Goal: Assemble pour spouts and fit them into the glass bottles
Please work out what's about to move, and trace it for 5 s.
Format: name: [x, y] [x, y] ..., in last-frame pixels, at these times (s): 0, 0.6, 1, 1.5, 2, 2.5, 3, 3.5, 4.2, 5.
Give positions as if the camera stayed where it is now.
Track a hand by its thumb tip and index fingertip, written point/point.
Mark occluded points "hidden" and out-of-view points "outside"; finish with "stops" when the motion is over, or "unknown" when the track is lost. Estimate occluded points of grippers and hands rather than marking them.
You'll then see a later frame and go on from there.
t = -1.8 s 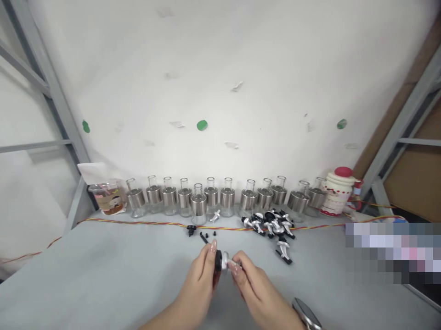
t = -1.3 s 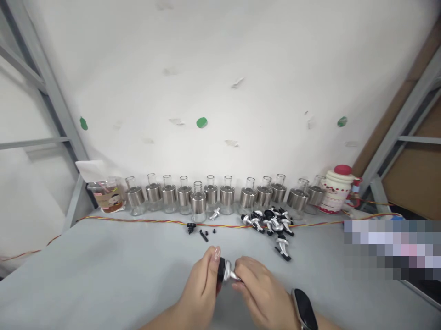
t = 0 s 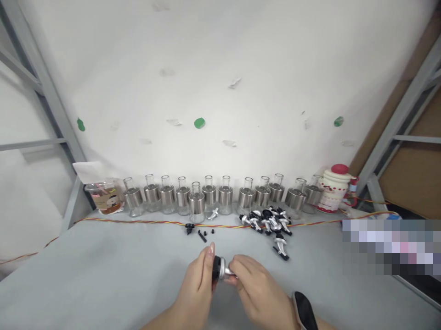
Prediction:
silver and black pour spout: [221, 268] [223, 275] [226, 266] [229, 257] [226, 260] [229, 261] [228, 262] [229, 263] [230, 274] [230, 283]
left hand: [214, 249]/[217, 272] [219, 264]/[220, 281] [219, 257]/[220, 277] [227, 255]/[227, 268] [234, 265]/[224, 266] [228, 254]/[225, 268] [231, 261]/[226, 273] [234, 272]/[226, 277] [236, 270]/[228, 287] [234, 296]/[222, 295]
right hand: [237, 276]/[233, 287] [230, 281]/[233, 297] [234, 249]/[238, 283] [234, 244]/[236, 278] [233, 257]/[221, 249] [233, 262]/[221, 246] [225, 279]/[226, 256] [228, 284]/[235, 267] [222, 299]/[225, 294] [230, 306]/[234, 295]

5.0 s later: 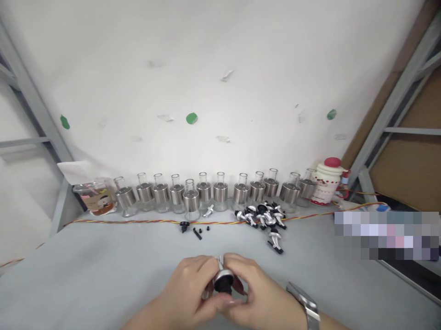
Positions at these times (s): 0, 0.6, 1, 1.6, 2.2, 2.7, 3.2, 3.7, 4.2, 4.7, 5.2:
silver and black pour spout: [223, 280] [217, 266] [218, 262] [180, 225] [191, 236] [194, 238] [199, 239] [212, 259] [209, 263] stops
small black plug: [208, 228] [208, 228] [208, 228] [208, 228] hidden hidden [237, 232] [222, 258] [222, 262] [224, 265] [224, 267]
left hand: [227, 293]/[216, 292] [213, 242]/[210, 284] [216, 249]/[217, 257] [180, 214]/[191, 223] [190, 222]/[201, 231] [193, 224]/[203, 232] [197, 225]/[205, 233] [215, 251]/[211, 268] [223, 263]/[212, 266] [228, 274]/[214, 268] [229, 278]/[213, 267]
right hand: [224, 303]/[227, 293] [215, 282]/[222, 273] [219, 271]/[220, 272] [210, 232]/[209, 224] [231, 242]/[228, 245] [240, 244]/[234, 245] [238, 231]/[235, 232] [225, 249]/[226, 242] [224, 251]/[226, 244] [225, 255]/[224, 251] [224, 256]/[224, 251]

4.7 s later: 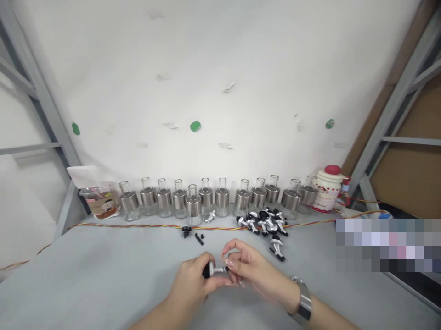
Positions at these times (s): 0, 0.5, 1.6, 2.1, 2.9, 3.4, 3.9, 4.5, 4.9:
silver and black pour spout: [213, 270] [213, 270] [184, 232] [191, 237] [215, 267] [217, 273] stops
black flip lever: [195, 280] [195, 280] [195, 280] [226, 264] [236, 266] [236, 270] [233, 271] stops
left hand: [230, 280]/[216, 274] [231, 285]/[215, 273] [184, 217]/[191, 227] [205, 231]/[199, 235] [215, 240]/[221, 273] [239, 278]/[225, 279] [238, 281]/[226, 280] [236, 272]/[226, 279] [230, 273]/[222, 288]
right hand: [228, 260]/[226, 256] [227, 261]/[227, 257] [199, 299]/[200, 274] [230, 261]/[231, 268] [240, 251]/[243, 266] [241, 256]/[238, 269] [237, 255]/[234, 268] [238, 258]/[236, 270] [238, 264]/[235, 276]

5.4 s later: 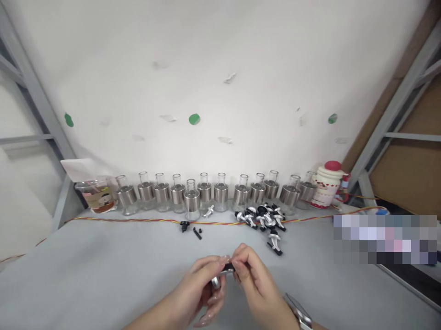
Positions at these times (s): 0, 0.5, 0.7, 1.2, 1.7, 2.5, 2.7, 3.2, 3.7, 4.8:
silver and black pour spout: [217, 278] [217, 277] [217, 277] [217, 277] [216, 281] [214, 262] [215, 261] [224, 270] [270, 204] hidden
silver spout nozzle: [208, 212] [208, 212] [208, 212] [208, 212] [208, 212] [208, 212] [208, 212] [208, 212] [208, 212] [226, 234]
black flip lever: [228, 267] [227, 267] [228, 264] [227, 267] [229, 267] [223, 250] [227, 255] [229, 267] hidden hidden
left hand: [222, 256]/[226, 281] [221, 251]/[222, 288] [221, 252]/[222, 282] [221, 251]/[222, 287] [223, 257]/[222, 280] [214, 243]/[215, 271] [220, 251]/[219, 274] [223, 261]/[225, 283] [185, 225]/[184, 211] [195, 228]/[195, 221]
right hand: [237, 261]/[234, 273] [238, 260]/[236, 273] [239, 256]/[238, 269] [237, 259]/[235, 272] [237, 260]/[236, 272] [232, 268]/[222, 269] [238, 251]/[233, 270] [231, 251]/[226, 272] [272, 204]/[274, 209] [228, 236]/[230, 235]

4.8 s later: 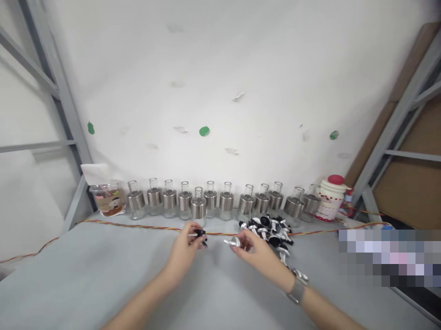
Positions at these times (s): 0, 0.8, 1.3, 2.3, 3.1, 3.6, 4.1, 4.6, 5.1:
black rubber stopper: [198, 234] [221, 246] [233, 259] [221, 258] [222, 271] [223, 266] [226, 258] [230, 258] [232, 264]
silver spout nozzle: [234, 242] [246, 242] [240, 253] [230, 259] [228, 272] [228, 268] [231, 260] [236, 258] hidden
left hand: [203, 235]/[203, 228] [222, 254]/[221, 239] [232, 265]/[229, 260] [218, 246]/[220, 268] [220, 260]/[225, 276] [222, 256]/[224, 274] unknown
right hand: [235, 244]/[237, 244] [246, 240]/[242, 240] [243, 244]/[241, 251] [237, 267]/[230, 263] [237, 277]/[229, 283] [228, 267]/[228, 280] [232, 254]/[228, 266] [235, 264]/[225, 247] [234, 270]/[223, 252]

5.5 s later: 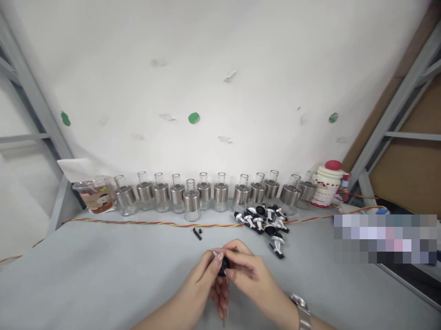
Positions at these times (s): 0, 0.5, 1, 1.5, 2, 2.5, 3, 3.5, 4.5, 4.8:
black rubber stopper: [224, 266] [224, 267] [180, 227] [189, 234] [209, 258] [212, 267] [213, 270] [201, 243] [199, 248] [202, 253]
silver spout nozzle: hidden hidden [182, 218] [192, 224] [216, 250] [220, 259] [222, 264] [209, 235] [203, 238] [205, 242]
small black plug: [200, 231] [200, 231] [211, 232] [223, 233] [237, 234] [230, 251] [230, 257] [217, 229] [202, 231] [204, 234]
black flip lever: [197, 234] [197, 234] [197, 234] [197, 234] [197, 234] [197, 234] [197, 234] [197, 234] [239, 242] [239, 244]
left hand: [222, 255]/[229, 263] [223, 252]/[228, 263] [183, 215]/[187, 222] [191, 219]/[195, 227] [225, 256]/[220, 252] [225, 270]/[223, 258] [226, 276]/[225, 265] [216, 242]/[213, 235] [214, 239]/[212, 241] [211, 237]/[214, 244]
right hand: [224, 269]/[213, 257] [223, 274]/[209, 258] [203, 232]/[198, 228] [223, 241]/[217, 246] [238, 232]/[238, 235] [233, 246]/[228, 234] [229, 249]/[227, 239] [226, 243]/[220, 240] [234, 236]/[232, 232] [235, 237]/[233, 235]

